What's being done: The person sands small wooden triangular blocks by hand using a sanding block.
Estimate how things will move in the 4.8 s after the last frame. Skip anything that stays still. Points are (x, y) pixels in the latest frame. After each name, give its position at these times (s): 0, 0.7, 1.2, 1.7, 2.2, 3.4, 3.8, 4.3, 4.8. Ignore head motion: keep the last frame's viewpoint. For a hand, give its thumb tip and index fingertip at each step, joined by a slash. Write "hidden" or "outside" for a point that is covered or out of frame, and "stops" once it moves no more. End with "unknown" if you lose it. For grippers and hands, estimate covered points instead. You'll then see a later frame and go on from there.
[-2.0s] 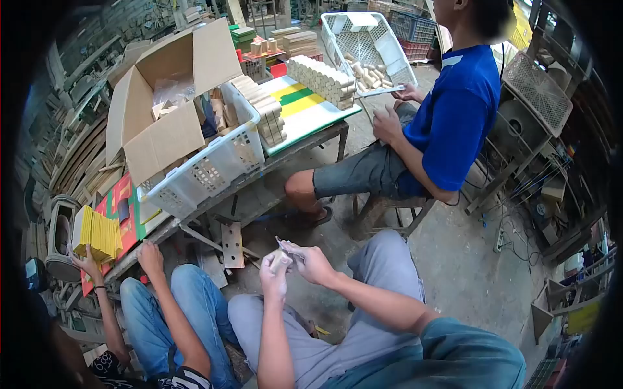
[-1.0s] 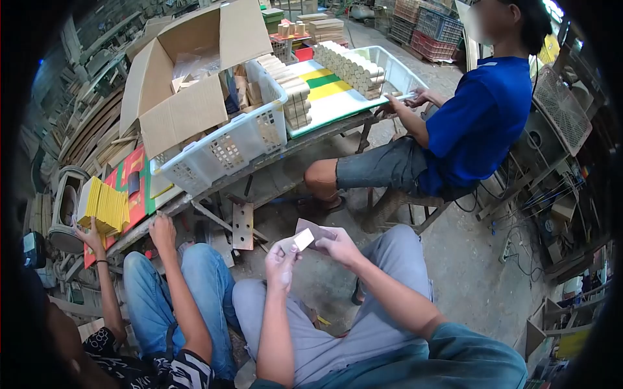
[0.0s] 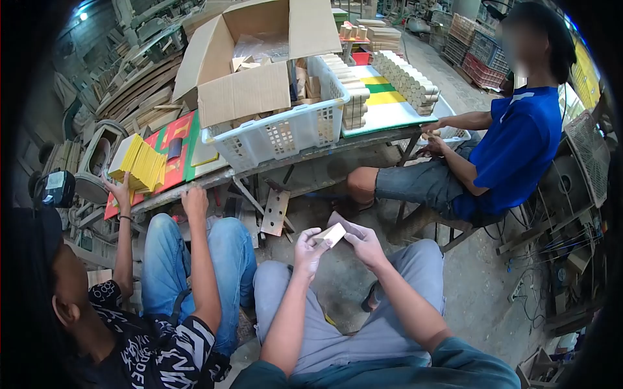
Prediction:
triangular wooden block: (330, 235) (317, 238) (319, 232) (314, 239) (306, 248) (303, 249) (307, 253) (300, 249) (308, 253)
folded sandpaper with blue-white backing: (344, 226) (329, 229) (346, 221) (323, 236) (317, 247) stops
left hand: (329, 240)/(320, 230) (323, 236)/(320, 227) (324, 239)/(317, 226) (306, 234)/(308, 232) (303, 238)/(312, 238) (300, 242)/(310, 238) stops
right hand: (348, 234)/(341, 220) (337, 249)/(324, 227) (351, 235)/(341, 218) (335, 251)/(321, 233) (321, 265)/(315, 245) (321, 271)/(314, 248) (325, 263)/(317, 242) stops

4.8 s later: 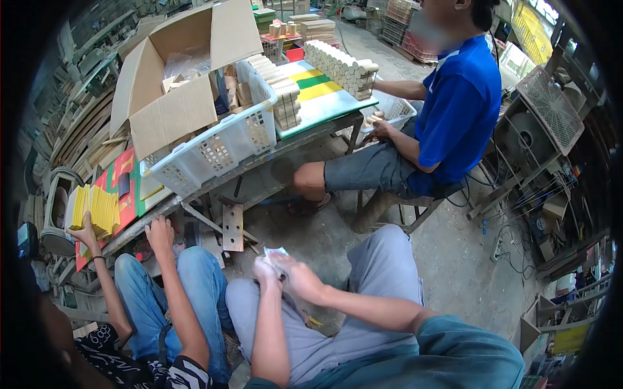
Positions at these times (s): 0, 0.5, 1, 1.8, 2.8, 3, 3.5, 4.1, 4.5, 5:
folded sandpaper with blue-white backing: (276, 257) (281, 253) (273, 254) (273, 260) (274, 247) (278, 240) (274, 247) (275, 245) (272, 243) (271, 241)
left hand: (261, 254)/(268, 252) (265, 254)/(275, 251) (262, 254)/(269, 251) (257, 252)/(265, 251) (259, 250)/(266, 242) (265, 249)/(269, 236) stops
right hand: (283, 275)/(272, 255) (287, 266)/(276, 247) (282, 269)/(270, 252) (281, 281)/(269, 261) (288, 268)/(271, 249) (293, 257)/(277, 240) (287, 265)/(273, 251) (285, 266)/(271, 248) (284, 256)/(272, 242) (285, 262)/(271, 244)

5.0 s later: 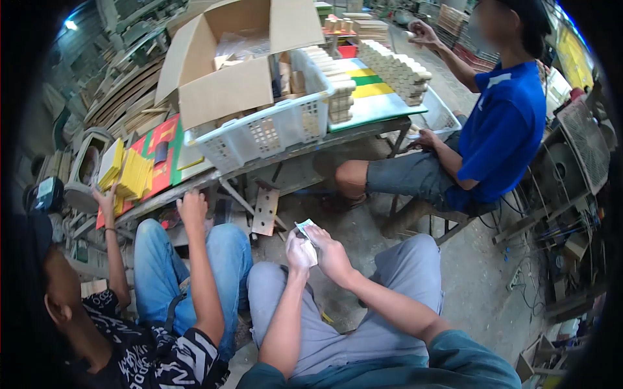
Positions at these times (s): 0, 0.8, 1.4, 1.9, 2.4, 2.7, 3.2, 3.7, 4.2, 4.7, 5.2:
triangular wooden block: (308, 253) (307, 246) (294, 232) (292, 233) (300, 241) (301, 243) (299, 240) (305, 230) (320, 239) (311, 236) (302, 233)
folded sandpaper with blue-white backing: (308, 230) (307, 221) (314, 224) (303, 239) (321, 220) (321, 220) (335, 218) (323, 223) (317, 236) (311, 247) (315, 239)
left hand: (296, 234)/(303, 224) (295, 237)/(296, 214) (287, 231)/(275, 221) (279, 234)/(286, 222) (287, 231)/(300, 225) (291, 231)/(306, 233) (295, 229)/(313, 225) (300, 221)/(304, 218) (316, 226)/(315, 231) (292, 226)/(299, 231) (294, 225)/(301, 225)
right hand: (317, 252)/(307, 232) (331, 242)/(312, 227) (326, 246)/(313, 225) (323, 254)/(302, 242) (337, 234)/(320, 218) (339, 225)/(322, 210) (356, 230)/(336, 211) (341, 243)/(327, 219) (326, 249)/(315, 233) (316, 257)/(299, 237) (326, 255)/(310, 240)

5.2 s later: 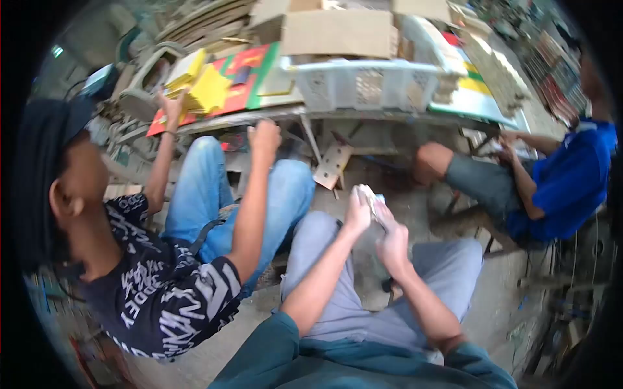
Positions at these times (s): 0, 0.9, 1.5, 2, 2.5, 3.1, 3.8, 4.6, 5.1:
triangular wooden block: (366, 197) (367, 204) (365, 209) (369, 217) (358, 290) (362, 298) (359, 267) (396, 249) (400, 239)
folded sandpaper with blue-white backing: (380, 207) (381, 200) (378, 198) (382, 210) (370, 278) (371, 287) (372, 272) (412, 240) (413, 226)
left hand: (362, 187)/(367, 189) (358, 184)/(369, 192) (354, 190)/(364, 198) (370, 219)/(368, 205) (358, 294)/(367, 274) (371, 305)/(367, 285) (371, 278)/(367, 259) (410, 257)/(403, 229) (408, 253)/(397, 222)
right hand: (385, 227)/(375, 206) (385, 226)/(380, 204) (383, 220)/(379, 200) (384, 235)/(383, 212) (371, 296)/(369, 283) (372, 305)/(368, 286) (377, 286)/(374, 268) (417, 265)/(416, 239) (415, 259)/(415, 232)

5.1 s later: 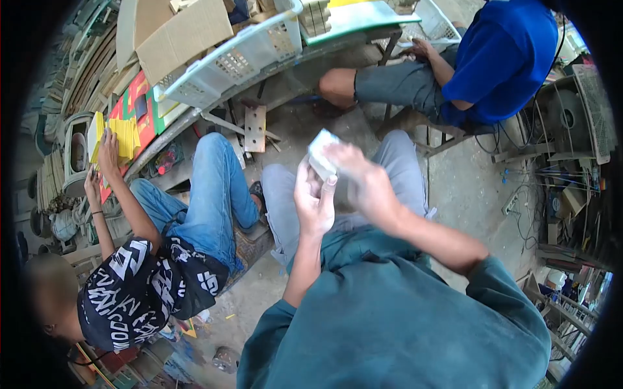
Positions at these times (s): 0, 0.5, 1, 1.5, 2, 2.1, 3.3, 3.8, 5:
triangular wooden block: (321, 166) (309, 168) (301, 186) (309, 173) (298, 192) (297, 194) (274, 168) (290, 184) (281, 184)
folded sandpaper with blue-white backing: (326, 150) (308, 148) (296, 162) (305, 131) (290, 186) (292, 160) (284, 145) (305, 149) (286, 168)
left hand: (333, 176)/(313, 152) (319, 181)/(303, 155) (307, 183)/(292, 153) (310, 200)/(292, 155) (310, 205)/(283, 161) (305, 204)/(288, 160) (286, 185)/(264, 158) (254, 182)/(288, 164) (283, 185)/(279, 170)
right hand: (345, 178)/(330, 154) (329, 171)/(312, 150) (327, 178)/(297, 164) (339, 147)/(307, 139) (329, 206)/(293, 202) (332, 166)/(300, 162) (323, 164)/(284, 157) (339, 167)/(306, 149) (321, 188)/(285, 174)

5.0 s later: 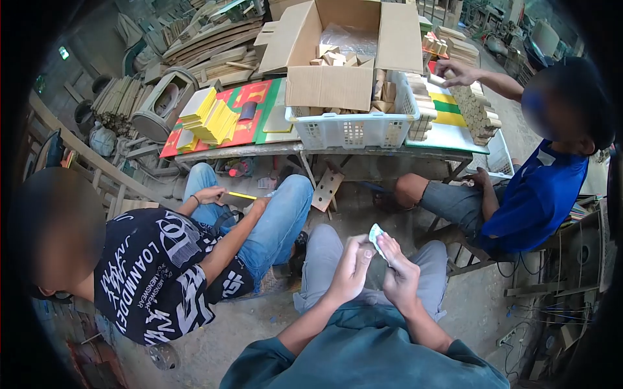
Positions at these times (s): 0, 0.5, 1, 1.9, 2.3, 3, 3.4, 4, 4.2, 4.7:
triangular wooden block: (367, 249) (347, 245) (357, 259) (335, 266) (335, 272) (340, 275) (334, 269) (334, 289) (344, 287) (348, 269)
folded sandpaper with blue-white backing: (379, 240) (365, 226) (367, 230) (355, 251) (370, 253) (361, 257) (355, 266) (349, 279) (375, 252) (373, 257)
left hand: (370, 251)/(369, 238) (358, 251)/(344, 233) (357, 262)/(352, 246) (333, 274)/(334, 260) (336, 278)/(333, 265) (340, 284)/(338, 263) (331, 273)/(335, 260) (322, 269)/(348, 265) (332, 274)/(359, 272) (335, 264)/(343, 238)
right hand: (394, 265)/(379, 244) (383, 250)/(367, 230) (381, 249)/(373, 228) (367, 270)/(353, 252) (381, 269)/(371, 249) (374, 277)/(362, 260) (365, 286)/(354, 270) (368, 297)/(348, 287) (386, 270)/(376, 249) (386, 277)/(379, 254)

